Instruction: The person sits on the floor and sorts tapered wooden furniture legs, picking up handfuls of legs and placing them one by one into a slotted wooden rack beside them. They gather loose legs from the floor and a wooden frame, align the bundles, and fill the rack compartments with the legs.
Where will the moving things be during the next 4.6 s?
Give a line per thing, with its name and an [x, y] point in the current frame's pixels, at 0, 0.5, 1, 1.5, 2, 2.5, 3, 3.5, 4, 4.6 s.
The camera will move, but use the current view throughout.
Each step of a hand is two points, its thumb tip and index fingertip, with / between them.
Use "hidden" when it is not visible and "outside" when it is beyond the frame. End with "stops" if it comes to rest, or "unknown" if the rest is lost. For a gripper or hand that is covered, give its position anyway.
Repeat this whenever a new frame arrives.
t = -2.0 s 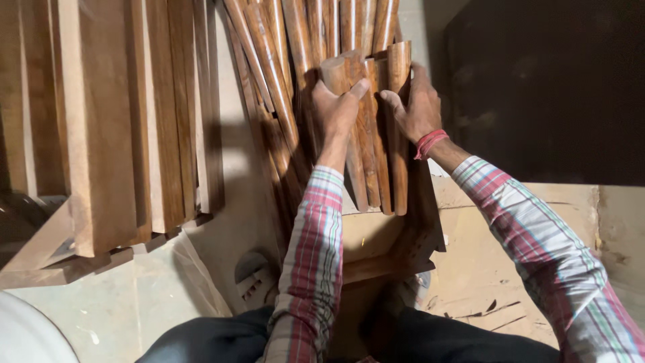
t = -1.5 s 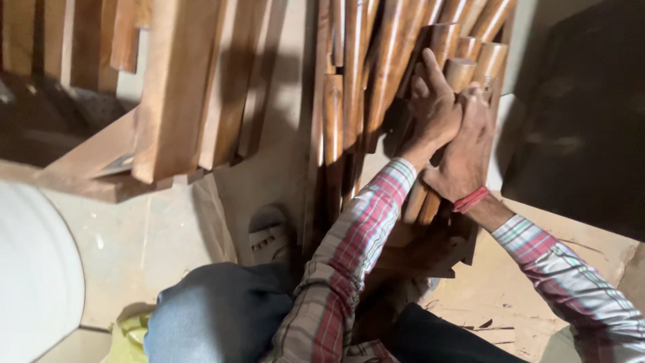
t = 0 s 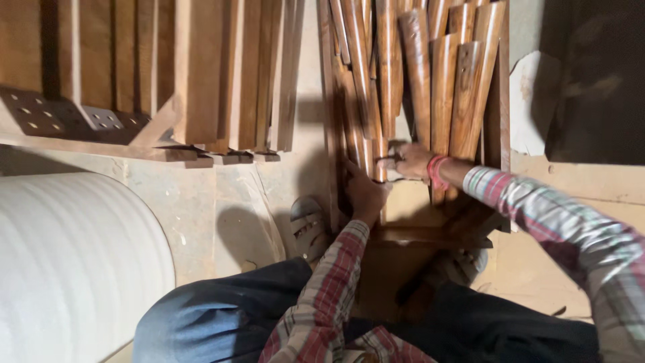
bundle of three tapered wooden legs: [367, 156] [385, 150] [412, 233] [415, 120] [440, 163] [427, 189] [420, 189] [409, 189] [422, 179] [433, 168]
left hand: [390, 182]/[339, 150] [397, 158]/[373, 145] [411, 226]/[396, 226] [407, 206]/[385, 171] [415, 186]/[405, 153] [421, 198]/[411, 155] [406, 211]/[417, 174] [421, 197]/[410, 159] [432, 214]/[423, 167] [447, 207]/[437, 150]
right hand: [383, 162]/[400, 159] [382, 149]/[378, 151] [411, 221]/[396, 225] [413, 193]/[410, 154] [420, 177]/[424, 170] [420, 200]/[417, 157] [464, 249]/[420, 153] [412, 212]/[411, 147] [428, 191]/[433, 133] [433, 179]/[440, 122]

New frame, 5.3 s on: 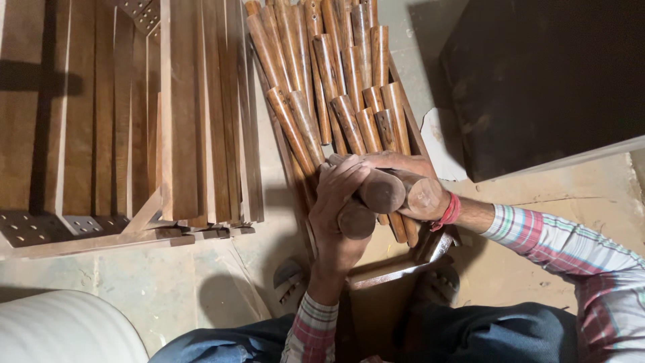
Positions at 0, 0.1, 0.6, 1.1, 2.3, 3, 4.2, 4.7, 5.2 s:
bundle of three tapered wooden legs: [378, 190] [378, 190] [363, 191] [376, 177] [394, 154] [392, 152] [387, 162] stops
tapered wooden leg with drilled holes: [303, 215] [303, 215] [303, 215] [303, 215] [316, 191] [316, 182] [336, 182] [348, 188] [343, 193]
left hand: [376, 202]/[364, 170] [375, 202]/[364, 169] [374, 199]/[357, 169] [384, 188]/[360, 153] [347, 210]/[317, 199] [337, 202]/[314, 199] [360, 182]/[350, 177] [372, 191]/[363, 178] [361, 190]/[353, 176]
right hand: [370, 201]/[364, 162] [371, 200]/[366, 161] [375, 198]/[355, 170] [378, 200]/[365, 168] [390, 149]/[389, 122] [383, 147]/[383, 127] [378, 149]/[382, 130] [377, 150]/[377, 131] [375, 152]/[375, 132]

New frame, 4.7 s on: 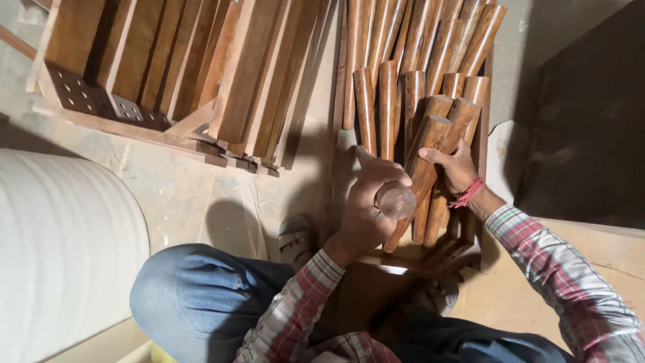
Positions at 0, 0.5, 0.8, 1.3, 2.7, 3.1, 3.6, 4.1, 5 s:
bundle of three tapered wooden legs: [430, 163] [429, 165] [430, 163] [425, 169] [424, 169] [457, 156] [463, 158] [460, 162] [417, 143]
tapered wooden leg with drilled holes: [383, 186] [376, 191] [378, 185] [385, 192] [373, 164] [425, 158] [430, 159] [427, 160] hidden
tapered polished wooden leg: [367, 126] [367, 126] [367, 126] [367, 126] [367, 126] [367, 126] [367, 126] [366, 114] [384, 140]
tapered polished wooden leg: [388, 121] [388, 121] [388, 121] [388, 121] [388, 121] [388, 121] [388, 121] [387, 115] [431, 135]
left hand: [406, 196]/[403, 181] [396, 192]/[394, 176] [388, 190]/[384, 162] [397, 194]/[389, 164] [384, 174]/[370, 158] [437, 170]/[414, 148] [432, 206]/[424, 168] [394, 162]/[354, 128] [395, 197]/[377, 173]
right hand: [424, 151]/[432, 130] [421, 152]/[430, 130] [421, 151]/[430, 131] [420, 152]/[429, 134] [425, 148]/[433, 128] [445, 128]/[468, 107] [422, 168]/[500, 127] [422, 166]/[492, 126] [432, 165]/[423, 125]

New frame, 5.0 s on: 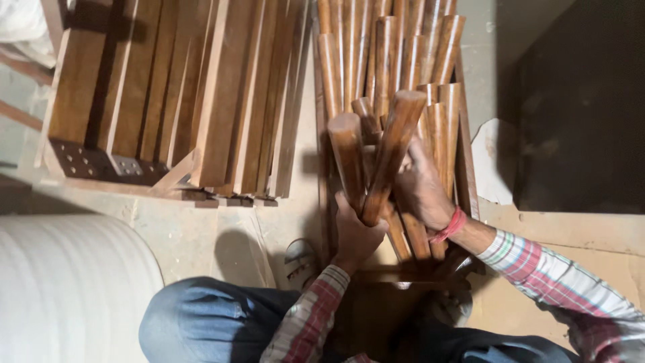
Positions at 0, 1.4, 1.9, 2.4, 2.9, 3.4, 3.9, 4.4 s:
tapered polished wooden leg: [350, 166] [340, 204] [339, 209] [345, 205] [350, 201] [359, 197] [363, 196] [365, 195]
tapered polished wooden leg: [391, 156] [340, 215] [350, 220] [365, 214] [386, 202] [433, 162] [503, 130] [509, 113]
left hand: [382, 214]/[360, 193] [366, 211]/[366, 179] [385, 220]/[371, 182] [376, 213]/[369, 183] [382, 214]/[368, 184] [376, 208]/[369, 190] [377, 208]/[374, 186] [385, 205]/[375, 183]
right hand: [405, 181]/[392, 143] [388, 249]/[370, 195] [371, 229]/[372, 194] [385, 232]/[370, 194] [378, 231]/[371, 192] [401, 173]/[421, 136] [446, 114]/[493, 95] [447, 109]/[458, 92]

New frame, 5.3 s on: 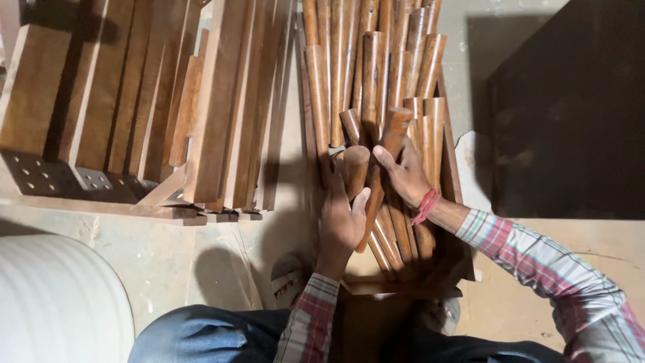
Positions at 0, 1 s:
tapered polished wooden leg: [353, 182] [328, 199]
tapered polished wooden leg: [382, 171] [342, 184]
left hand: [366, 189]/[334, 157] [375, 182]/[368, 160]
right hand: [377, 149]/[386, 135] [392, 178]/[373, 155]

